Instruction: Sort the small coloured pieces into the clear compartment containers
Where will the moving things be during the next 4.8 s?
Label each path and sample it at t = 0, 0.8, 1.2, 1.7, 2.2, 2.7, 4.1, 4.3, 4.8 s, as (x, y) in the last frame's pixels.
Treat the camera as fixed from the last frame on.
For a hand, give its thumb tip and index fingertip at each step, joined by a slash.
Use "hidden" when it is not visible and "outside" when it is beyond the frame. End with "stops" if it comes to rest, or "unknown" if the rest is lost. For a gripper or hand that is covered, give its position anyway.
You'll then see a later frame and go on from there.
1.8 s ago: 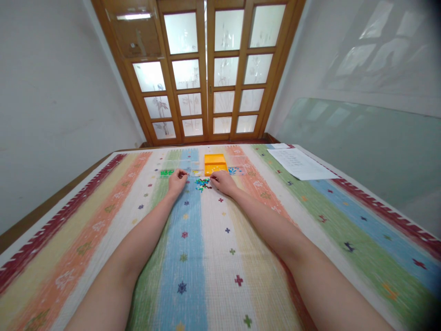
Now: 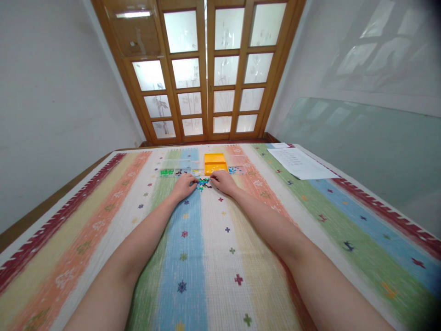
right hand: (212, 179)/(211, 181) (211, 179)/(211, 181) (211, 179)/(211, 181) (210, 180)/(210, 182) (206, 184)/(206, 182) (204, 185)/(205, 184) (221, 169)/(218, 169) (205, 182)/(204, 182) (203, 191)/(201, 190)

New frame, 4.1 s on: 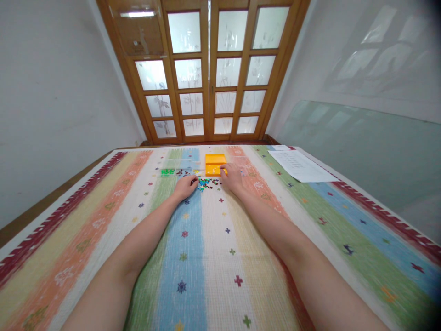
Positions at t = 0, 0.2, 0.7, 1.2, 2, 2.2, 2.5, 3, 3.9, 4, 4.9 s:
small green piece: hidden hidden hidden hidden hidden hidden hidden (198, 180) (164, 170) (164, 170) hidden
left hand: (198, 183)/(199, 184) (197, 182)/(198, 183) (196, 182)/(198, 183) (196, 182)/(198, 183) (202, 186)/(205, 185) (203, 186)/(206, 185) (203, 186)/(205, 185) (200, 183)/(200, 183) (164, 172)/(164, 171) (164, 172)/(163, 171) (190, 180)/(191, 180)
right hand: (222, 170)/(219, 170) (206, 183)/(205, 183) (204, 191)/(202, 191) (205, 186)/(203, 187) (205, 185)/(203, 185) (204, 185)/(203, 185) (205, 185)/(204, 186) (206, 185)/(204, 185) (206, 185)/(205, 187) (206, 185)/(205, 187) (208, 182)/(209, 184)

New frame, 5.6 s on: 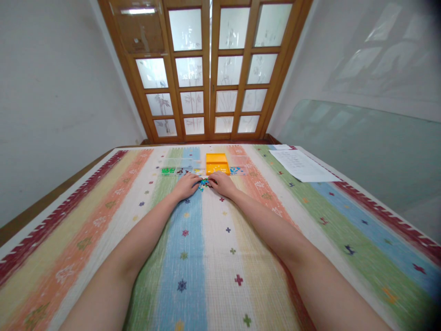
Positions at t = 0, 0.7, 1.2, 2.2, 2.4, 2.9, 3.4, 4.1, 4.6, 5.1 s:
small dark piece: hidden hidden hidden hidden hidden (195, 178) (190, 174) (186, 172) hidden hidden
left hand: (199, 185)/(203, 181) (197, 182)/(201, 181) (196, 184)/(200, 182) (196, 186)/(201, 186) (197, 187)/(201, 187) (195, 181)/(197, 181) (189, 177)/(191, 176) (186, 174)/(187, 173) (184, 173)/(185, 167) (194, 181)/(198, 180)

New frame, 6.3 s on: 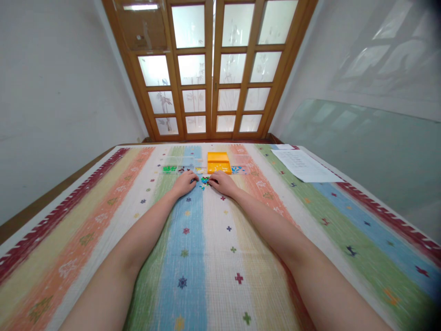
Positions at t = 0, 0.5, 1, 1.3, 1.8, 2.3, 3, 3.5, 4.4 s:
small green piece: hidden hidden (196, 176) (194, 173) (174, 166) (171, 166) hidden hidden hidden
left hand: (196, 182)/(199, 182) (195, 182)/(199, 182) (195, 180)/(198, 179) (193, 177)/(196, 176) (175, 167)/(175, 165) (169, 169)/(169, 162) (183, 172)/(186, 171) (189, 175)/(193, 174) (194, 178)/(198, 178)
right hand: (209, 182)/(210, 184) (209, 181)/(210, 184) (209, 182)/(210, 184) (209, 180)/(211, 182) (213, 177)/(212, 179) (215, 175)/(214, 178) (216, 178)/(214, 178) (214, 180)/(210, 178) (220, 179)/(216, 179)

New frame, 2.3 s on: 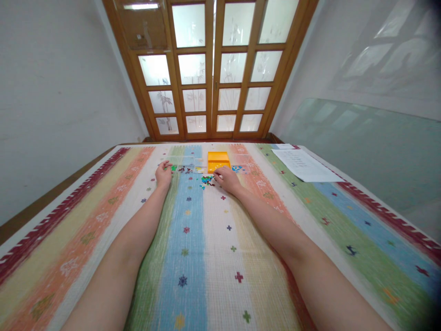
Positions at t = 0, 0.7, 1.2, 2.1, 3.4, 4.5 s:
left hand: (169, 168)/(169, 162) (183, 171)/(187, 170) (189, 174)/(194, 174) (194, 178)/(199, 177) (196, 181)/(199, 181) (195, 181)/(198, 182)
right hand: (215, 175)/(214, 177) (216, 177)/(214, 178) (214, 180)/(211, 177) (220, 179)/(216, 178) (245, 164)/(243, 163) (218, 174)/(217, 176)

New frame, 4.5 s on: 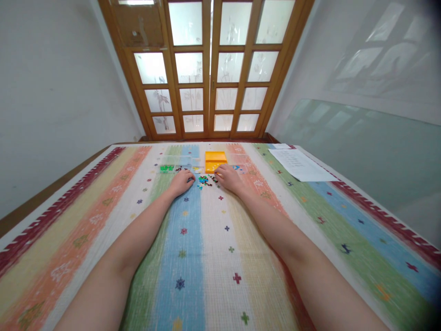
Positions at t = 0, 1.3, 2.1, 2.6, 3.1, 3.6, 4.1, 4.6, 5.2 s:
left hand: (192, 181)/(195, 182) (173, 167)/(174, 164) (167, 167)/(168, 161) (191, 177)/(194, 176) (196, 181)/(201, 180) (194, 181)/(198, 180) (191, 179)/(194, 180) (191, 178)/(193, 179) (188, 180)/(190, 180)
right hand: (216, 174)/(215, 176) (216, 175)/(215, 178) (216, 176)/(215, 178) (215, 177)/(214, 179) (214, 177)/(214, 179) (214, 178)/(213, 179) (210, 182)/(206, 181) (211, 182)/(209, 182) (213, 178)/(214, 177)

